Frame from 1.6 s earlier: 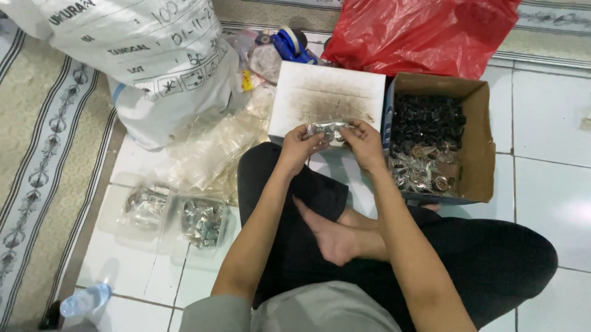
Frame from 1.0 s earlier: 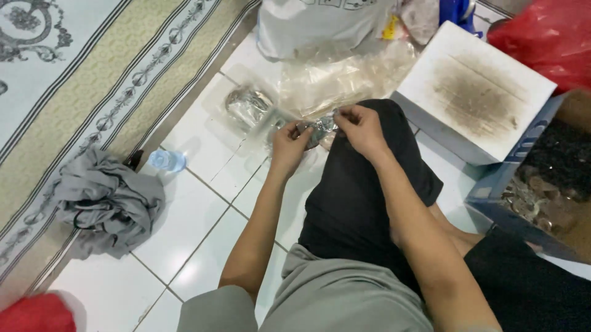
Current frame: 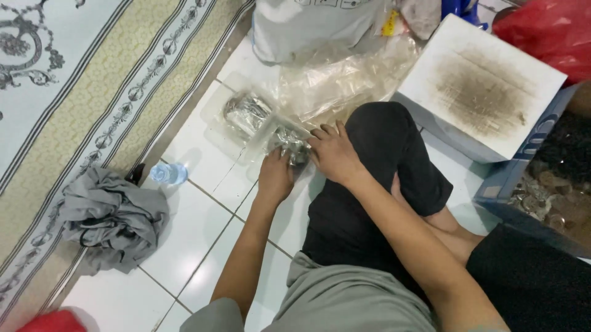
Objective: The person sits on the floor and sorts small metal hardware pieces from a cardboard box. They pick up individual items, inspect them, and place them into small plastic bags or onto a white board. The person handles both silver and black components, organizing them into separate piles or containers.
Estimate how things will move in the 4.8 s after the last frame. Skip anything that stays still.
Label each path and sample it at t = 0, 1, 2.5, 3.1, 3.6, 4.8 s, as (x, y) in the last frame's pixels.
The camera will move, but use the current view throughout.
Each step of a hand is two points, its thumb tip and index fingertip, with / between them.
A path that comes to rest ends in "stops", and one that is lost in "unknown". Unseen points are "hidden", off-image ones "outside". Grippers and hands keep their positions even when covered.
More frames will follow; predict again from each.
left hand: (288, 165)/(290, 153) (487, 143)/(492, 112) (568, 160)/(570, 162) (574, 163)/(573, 165) (588, 169)/(582, 170) (511, 129)/(525, 115)
right hand: (311, 152)/(309, 144) (570, 172)/outside (581, 173)/(580, 167) (569, 171)/(561, 171) (574, 175)/(565, 175) (518, 133)/(513, 132)

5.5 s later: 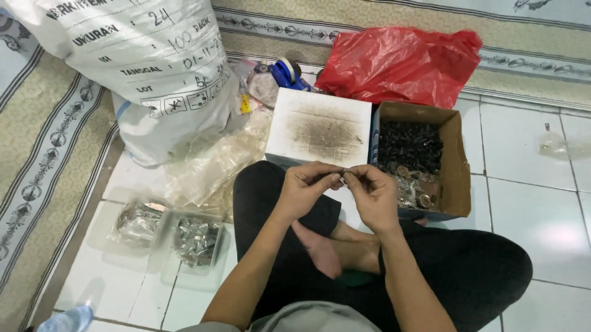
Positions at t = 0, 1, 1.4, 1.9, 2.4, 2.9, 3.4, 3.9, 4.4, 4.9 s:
small black clip: (341, 175) (360, 112) (353, 114) (353, 112) (357, 115) stops
small black clip: hidden hidden hidden hidden hidden hidden hidden hidden (406, 147) (311, 178)
left hand: (338, 177)/(342, 168) (341, 120)/(346, 106) (344, 128)/(349, 112) (343, 125)/(350, 112) (361, 133)/(368, 123) (402, 154)/(400, 157) (414, 151)/(413, 149) (412, 159)/(410, 159) (411, 147)/(413, 146) (310, 182)/(312, 170)
right hand: (346, 174)/(344, 174) (360, 113)/(359, 109) (356, 116)/(354, 113) (356, 115)/(355, 109) (406, 139)/(411, 135) (404, 162)/(402, 157) (417, 154)/(418, 156) (410, 171)/(412, 172) (428, 162)/(429, 167) (340, 182)/(338, 179)

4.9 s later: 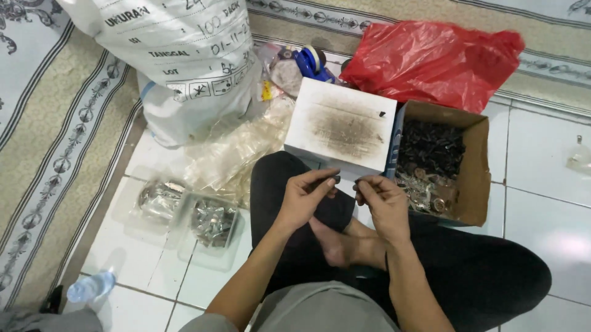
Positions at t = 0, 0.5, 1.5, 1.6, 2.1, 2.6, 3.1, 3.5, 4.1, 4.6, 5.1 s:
small black clip: (335, 179) (371, 177) (380, 149) (376, 140) (375, 108) (371, 117) stops
small black clip: hidden hidden hidden hidden hidden hidden hidden hidden (431, 153) (390, 153) (339, 161)
left hand: (335, 182)/(337, 171) (368, 180)/(373, 170) (380, 147)/(383, 141) (376, 136)/(379, 132) (347, 141)/(351, 134) (346, 144)/(352, 139) (369, 145)/(374, 138) (422, 151)/(422, 152) (431, 153)/(436, 153) (394, 149)/(394, 145) (338, 162)/(340, 156)
right hand: (362, 184)/(360, 180) (379, 179)/(378, 178) (384, 152)/(383, 152) (376, 145)/(378, 141) (376, 111)/(376, 108) (371, 120)/(372, 116) (407, 118)/(411, 111) (430, 163)/(430, 155) (435, 154)/(434, 153) (393, 156)/(391, 157) (341, 166)/(342, 164)

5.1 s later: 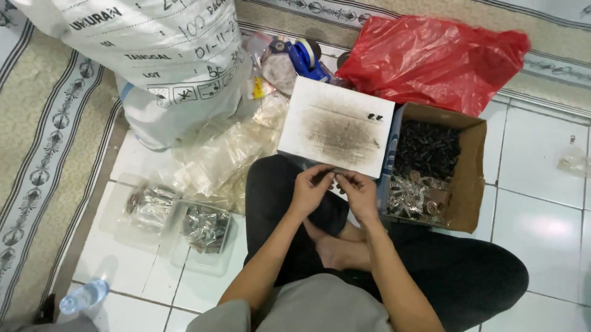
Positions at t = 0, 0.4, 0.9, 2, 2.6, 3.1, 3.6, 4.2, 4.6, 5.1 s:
small black clip: (333, 172) (339, 169) (346, 162) (344, 157) (361, 112) (360, 116) (365, 115) stops
left hand: (332, 174)/(334, 167) (336, 171)/(338, 166) (342, 164)/(344, 156) (345, 157)/(345, 151) (336, 160)/(339, 153) (334, 160)/(339, 156) (382, 165)/(388, 159) (420, 153)/(420, 154) (424, 152)/(423, 153) (435, 153)/(436, 153)
right hand: (335, 176)/(336, 173) (342, 170)/(340, 169) (358, 161)/(355, 161) (345, 160)/(345, 157) (359, 117)/(361, 115) (357, 120)/(358, 114) (407, 121)/(411, 114) (427, 162)/(429, 153) (432, 165)/(431, 157) (434, 160)/(433, 159)

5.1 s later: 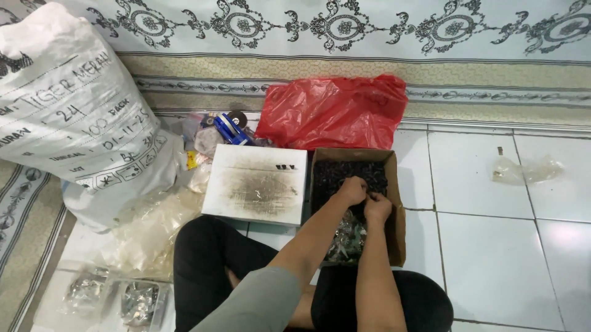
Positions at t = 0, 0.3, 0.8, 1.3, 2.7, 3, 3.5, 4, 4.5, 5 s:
small black clip: hidden hidden hidden (246, 215) (230, 238) (227, 229) (232, 229) (246, 195) (269, 165) (271, 166)
left hand: (364, 188)/(367, 188) (361, 188)/(363, 189) (356, 204)/(358, 210) (251, 220)/(252, 209) (233, 241)/(233, 233) (231, 233)/(231, 224) (239, 231)/(238, 222) (245, 197)/(248, 190) (254, 179)/(256, 165) (262, 181)/(263, 166)
right hand: (369, 195)/(370, 193) (369, 194)/(368, 193) (379, 210)/(375, 214) (302, 220)/(302, 219) (243, 239)/(244, 240) (242, 234)/(242, 231) (246, 230)/(246, 228) (257, 199)/(257, 195) (276, 167)/(277, 164) (277, 170)/(278, 166)

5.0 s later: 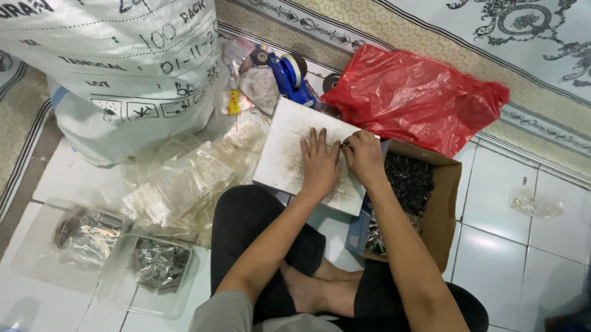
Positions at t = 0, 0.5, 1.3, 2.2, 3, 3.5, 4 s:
small black clip: hidden hidden hidden (417, 188) hidden hidden (410, 209)
left hand: (334, 161)/(339, 143) (334, 163)/(340, 144) (398, 204)/(398, 195) (412, 184)/(411, 189) (411, 197)/(408, 207) (408, 196)/(406, 202) (408, 203)/(409, 209)
right hand: (344, 149)/(346, 145) (349, 152)/(351, 142) (405, 209)/(405, 199) (422, 194)/(420, 190) (402, 205)/(400, 203) (406, 208)/(402, 208) (418, 209)/(416, 207)

